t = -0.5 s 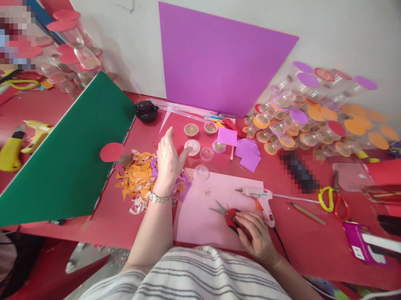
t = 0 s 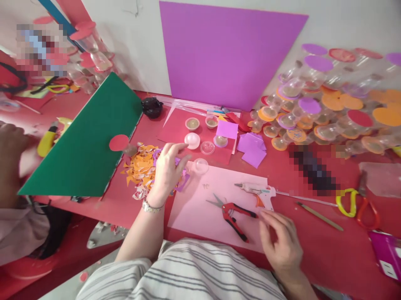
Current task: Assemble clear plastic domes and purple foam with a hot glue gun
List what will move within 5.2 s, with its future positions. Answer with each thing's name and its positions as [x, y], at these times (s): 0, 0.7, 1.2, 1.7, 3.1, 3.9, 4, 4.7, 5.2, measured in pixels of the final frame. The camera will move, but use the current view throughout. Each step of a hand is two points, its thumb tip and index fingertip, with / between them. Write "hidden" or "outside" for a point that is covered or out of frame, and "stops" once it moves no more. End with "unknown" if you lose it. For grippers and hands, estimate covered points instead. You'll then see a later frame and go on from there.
pink hot glue gun: [259, 193] [262, 194] [271, 194] [281, 198] [264, 200] [264, 198] [264, 199] [259, 195] [260, 195]
clear plastic dome: [200, 166] [201, 162] [193, 156] [202, 161] [226, 186] stops
left hand: [186, 153]/[187, 146] [199, 167]/[201, 161] [196, 161]/[191, 149] [205, 166]/[201, 152] [220, 192]/[224, 184] stops
right hand: [261, 220]/[259, 210] [263, 209]/[269, 204] [270, 209]/[276, 206] [278, 212]/[284, 210] [258, 208]/[263, 204] [260, 206]/[263, 202] [260, 207]/[263, 203] stops

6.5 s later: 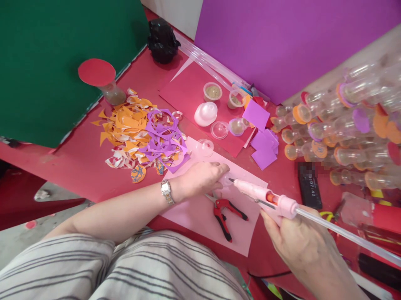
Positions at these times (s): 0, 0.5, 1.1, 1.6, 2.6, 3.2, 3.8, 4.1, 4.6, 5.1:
pink hot glue gun: [266, 198] [266, 197] [266, 196] [266, 196] [262, 194] [260, 191] [257, 191] [256, 190] [260, 194] [319, 202]
right hand: [263, 209]/[270, 217] [264, 209]/[271, 216] [263, 208]/[273, 218] [263, 208]/[275, 220] [262, 206]/[268, 215] [258, 204]/[270, 214] [257, 201]/[263, 210] [256, 200]/[264, 212] [256, 207]/[264, 212] [295, 220]/[306, 231]

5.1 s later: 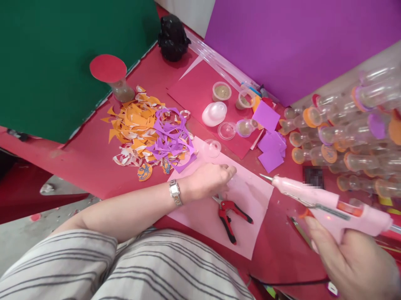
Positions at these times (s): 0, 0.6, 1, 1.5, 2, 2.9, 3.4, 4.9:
pink hot glue gun: [329, 208] [319, 195] [298, 199] [278, 190] [275, 188] [271, 189] [265, 184] [266, 190]
clear plastic dome: [228, 180] [252, 147] [276, 159] [269, 164] [270, 169] [267, 169] [260, 170] [263, 171]
left hand: [226, 188]/[226, 183] [250, 146]/[248, 142] [278, 163]/[270, 152] [278, 177]/[271, 160] [282, 187]/[274, 161] [271, 169]/[275, 159] [278, 182]/[274, 164] [272, 177]/[278, 174]
right hand: [303, 225]/[314, 236] [301, 201]/[284, 206] [291, 207]/[271, 202] [268, 200]/[257, 196] [262, 198]/[259, 211] [252, 195]/[249, 201] [250, 198]/[251, 208] [243, 194]/[244, 193]

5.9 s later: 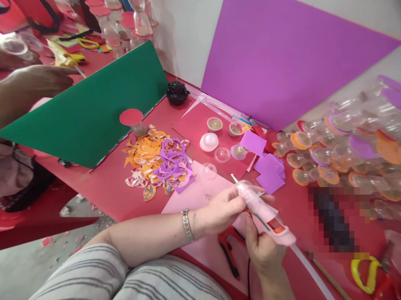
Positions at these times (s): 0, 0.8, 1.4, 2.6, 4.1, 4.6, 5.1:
pink hot glue gun: [263, 214] [260, 208] [261, 205] [283, 206] [279, 209] [276, 209] [270, 207]
clear plastic dome: [248, 192] [245, 191] [234, 177] [221, 149] [210, 139] stops
clear plastic dome: [209, 171] [209, 171] [209, 171] hidden [232, 170] [229, 172] [229, 173]
left hand: [246, 201]/[268, 197] [252, 204]/[260, 188] [242, 186]/[247, 172] [229, 160]/[224, 136] [233, 178]/[233, 162] [230, 183]/[235, 165] [230, 178]/[237, 173]
right hand: [242, 216]/[246, 216] [249, 217]/[243, 232] [253, 215]/[250, 228] [273, 215]/[268, 228] [268, 219]/[263, 230] [260, 218]/[253, 228] [254, 218]/[248, 222]

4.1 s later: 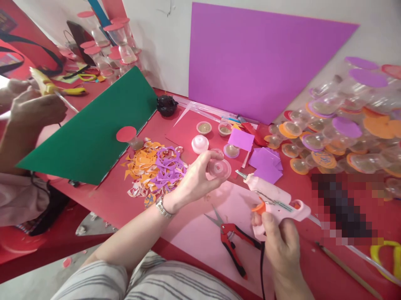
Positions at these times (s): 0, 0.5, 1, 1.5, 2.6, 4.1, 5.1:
pink hot glue gun: [274, 201] [271, 201] [266, 201] [265, 200] [260, 198] [264, 196] [262, 203]
clear plastic dome: [220, 169] [218, 172] [218, 173] [220, 176] [220, 180] [221, 177] [216, 181]
left hand: [224, 176]/[222, 162] [223, 181]/[224, 164] [221, 177]/[226, 171] [221, 181]/[227, 172] [224, 188]/[227, 177] [231, 194]/[228, 166] [224, 177]/[220, 189]
right hand: [263, 212]/[262, 225] [255, 212]/[253, 224] [249, 213]/[247, 219] [251, 212]/[254, 221] [250, 209]/[252, 224] [252, 210]/[259, 221] [246, 212]/[253, 225]

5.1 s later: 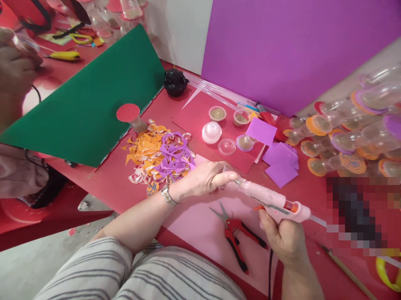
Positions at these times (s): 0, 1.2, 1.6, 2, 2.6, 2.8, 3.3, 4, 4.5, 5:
pink hot glue gun: [274, 203] [275, 195] [294, 197] [288, 197] [289, 196] [292, 197] [283, 197] [281, 197] [302, 196] [290, 194]
clear plastic dome: [231, 177] [234, 175] [231, 166] [230, 165] [231, 159] [227, 152] [195, 122] [210, 132] [214, 132] [214, 132]
left hand: [243, 174]/[230, 184] [242, 194]/[241, 167] [235, 178]/[234, 158] [236, 176]/[237, 156] [239, 173]/[237, 150] [235, 166]/[230, 142] [200, 127]/[190, 110] [204, 137]/[208, 122] [216, 153]/[203, 141] [287, 225]/[266, 208]
right hand: [257, 211]/[259, 222] [264, 208]/[264, 220] [282, 210]/[284, 225] [277, 210]/[280, 223] [283, 208]/[276, 218] [283, 207]/[277, 219] [276, 208]/[282, 225] [275, 210]/[274, 221] [296, 209]/[282, 217] [289, 206]/[272, 205]

